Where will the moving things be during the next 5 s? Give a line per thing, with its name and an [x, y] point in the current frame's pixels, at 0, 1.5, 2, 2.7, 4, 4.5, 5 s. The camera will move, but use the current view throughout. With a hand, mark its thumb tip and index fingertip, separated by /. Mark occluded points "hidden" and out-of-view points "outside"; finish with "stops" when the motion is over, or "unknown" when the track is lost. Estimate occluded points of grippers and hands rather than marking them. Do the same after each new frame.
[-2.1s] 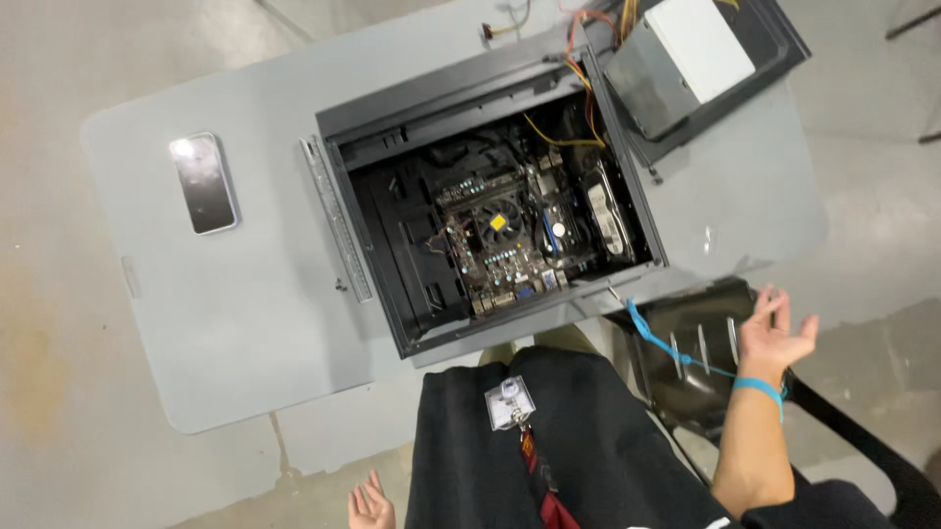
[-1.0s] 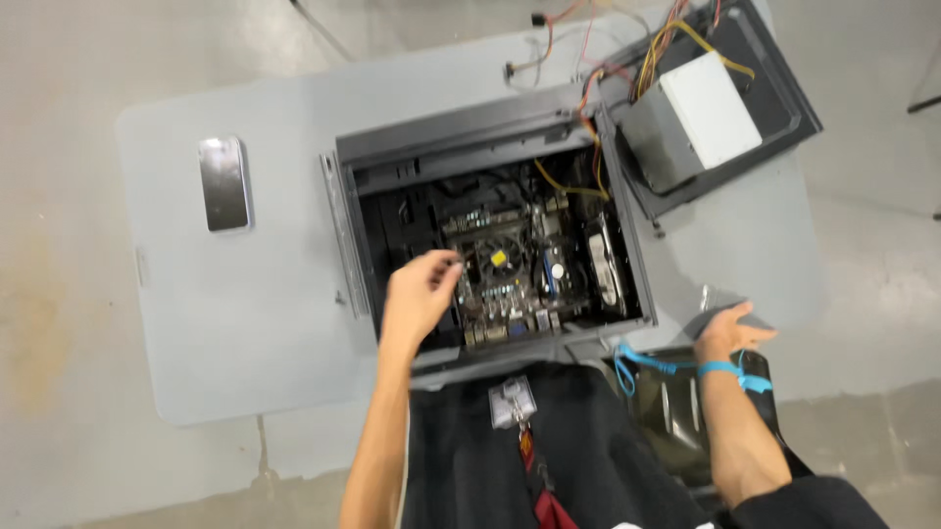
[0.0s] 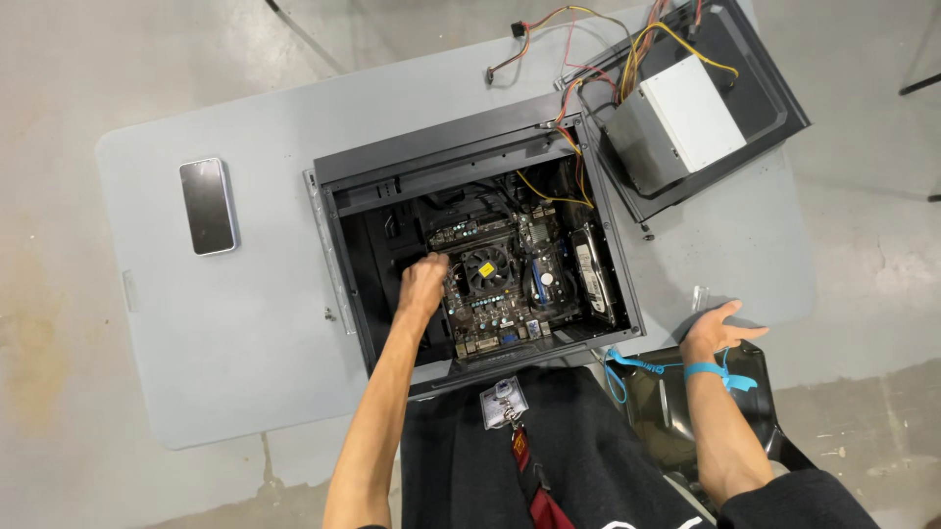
left hand: [439, 283]/[447, 270] [436, 271]/[444, 273] [433, 271]/[440, 274] [443, 269]/[450, 273] [448, 273]/[452, 278] [447, 271]/[449, 273] [444, 264]/[446, 265]
right hand: [745, 299]/[778, 338] [438, 329]/[450, 329] [461, 289]/[461, 295] [457, 315]/[456, 318] [455, 308]/[456, 317] stops

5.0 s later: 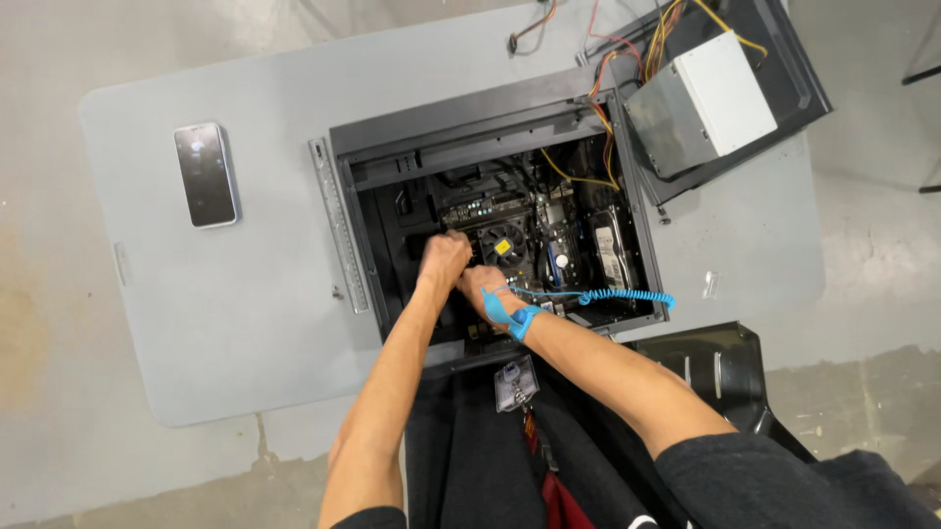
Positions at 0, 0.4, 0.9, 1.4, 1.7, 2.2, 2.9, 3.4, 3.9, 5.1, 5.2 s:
black CPU cooler fan with yellow sticker: [503, 245] [503, 245] [503, 245] [503, 245] [499, 245] [506, 213] [519, 205] [532, 208] [530, 214] [515, 231] [514, 232]
left hand: [458, 242]/[460, 244] [465, 249]/[465, 252] [463, 255]/[465, 262] [451, 250]/[451, 254] [455, 251]/[450, 251] [436, 243]/[436, 257] [463, 249]/[463, 243] [459, 246]/[461, 250] [457, 250]/[461, 256] [464, 253]/[447, 262] [465, 250]/[449, 259]
right hand: [471, 287]/[466, 297] [470, 284]/[465, 295] [470, 285]/[466, 293] [475, 287]/[464, 276] [521, 276]/[494, 222] [520, 259]/[513, 195] [529, 248]/[527, 185] [538, 250]/[539, 190] [536, 252]/[537, 196] [526, 269]/[521, 213] [525, 269]/[519, 213]

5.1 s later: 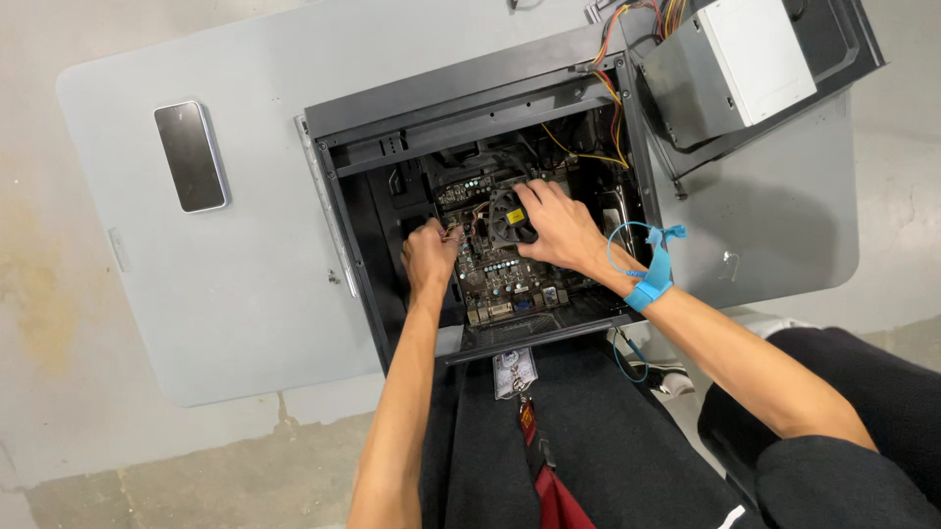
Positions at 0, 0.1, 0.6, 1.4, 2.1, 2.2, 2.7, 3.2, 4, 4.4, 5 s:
black CPU cooler fan with yellow sticker: [513, 216] [512, 217] [510, 239] [504, 253] [504, 254] [504, 254] [500, 260] hidden hidden [494, 264] [494, 264]
left hand: [461, 237]/[444, 246] [463, 234]/[446, 243] [461, 230]/[448, 250] [461, 234]/[453, 258] [457, 234]/[448, 252] [462, 232]/[449, 245] [453, 244]/[452, 238] [456, 236]/[455, 235] [455, 236]/[454, 236] [433, 227]/[448, 245] [438, 246]/[448, 239]
right hand: [525, 257]/[520, 196] [524, 257]/[518, 196] [526, 276]/[510, 221] [520, 290]/[501, 238] [519, 292]/[501, 239] [516, 293]/[499, 238] [486, 250]/[490, 234] [476, 247]/[481, 228] [476, 252]/[481, 224] [440, 230]/[464, 230] [436, 237]/[453, 239]

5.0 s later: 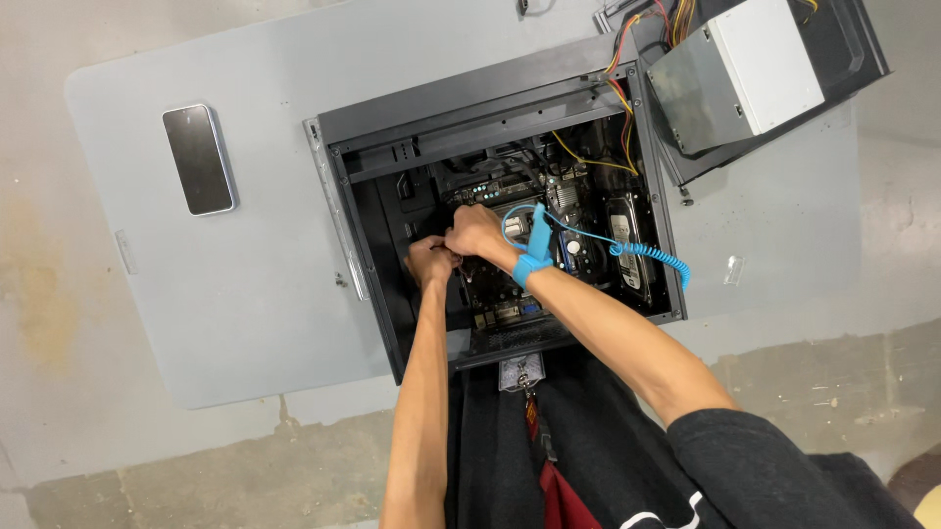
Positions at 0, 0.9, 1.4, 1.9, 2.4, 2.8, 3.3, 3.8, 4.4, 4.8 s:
left hand: [446, 249]/[455, 241] [442, 250]/[454, 239] [441, 248]/[447, 239] [445, 251]/[451, 239] [436, 254]/[446, 243] [445, 248]/[451, 243] [439, 259]/[448, 260] stops

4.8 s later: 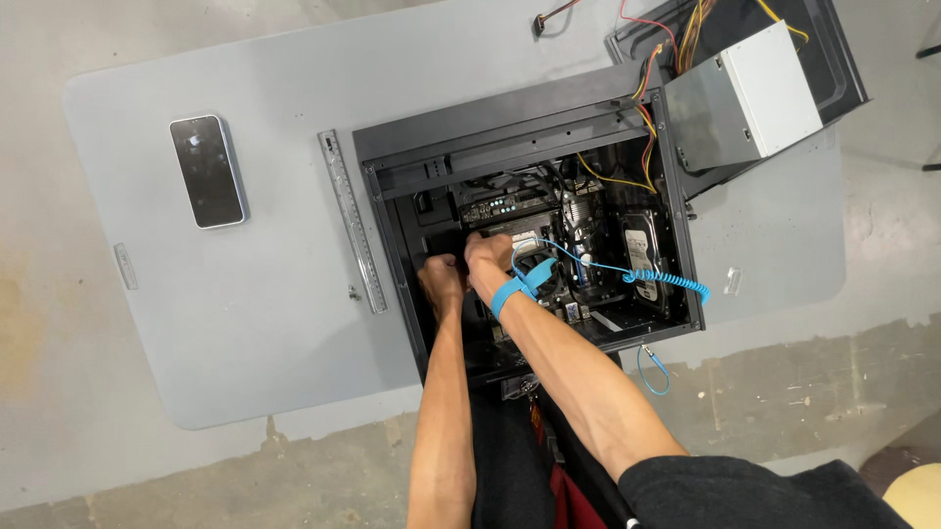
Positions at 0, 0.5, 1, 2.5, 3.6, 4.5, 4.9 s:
left hand: [454, 268]/[467, 274] [456, 269]/[469, 268] [485, 266]/[477, 265] [496, 236]/[488, 265] [482, 254]/[483, 254] [481, 259]/[483, 268] [481, 259]/[484, 264]
right hand: [476, 242]/[496, 261] [479, 247]/[487, 249] [531, 227]/[532, 228] [496, 254]/[507, 229] [514, 238]/[512, 226] stops

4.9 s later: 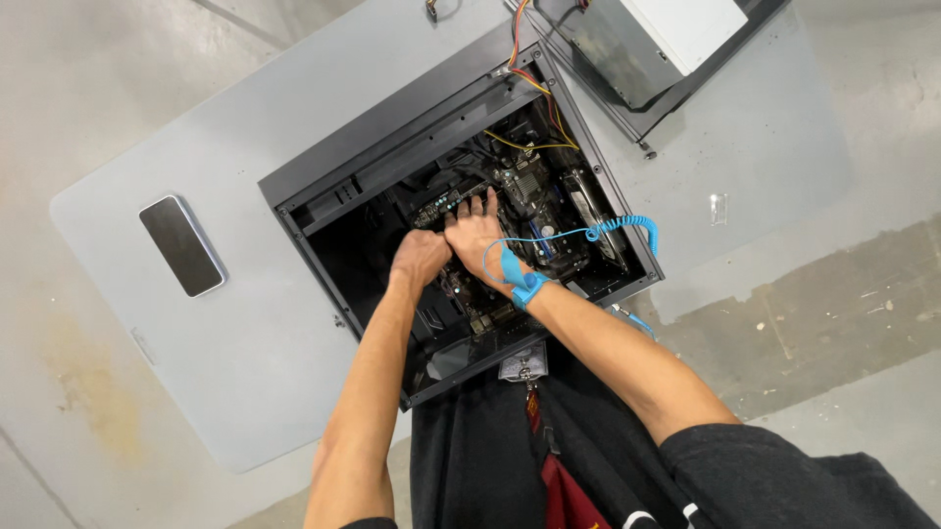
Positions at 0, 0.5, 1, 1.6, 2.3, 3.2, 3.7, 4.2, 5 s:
left hand: [440, 256]/[445, 260] [445, 256]/[451, 257] [440, 254]/[445, 255] [432, 257]/[436, 263] [430, 261]/[432, 267] [431, 273]/[431, 261] [444, 240]/[437, 246] [433, 238]/[431, 243] [442, 252]/[430, 257]

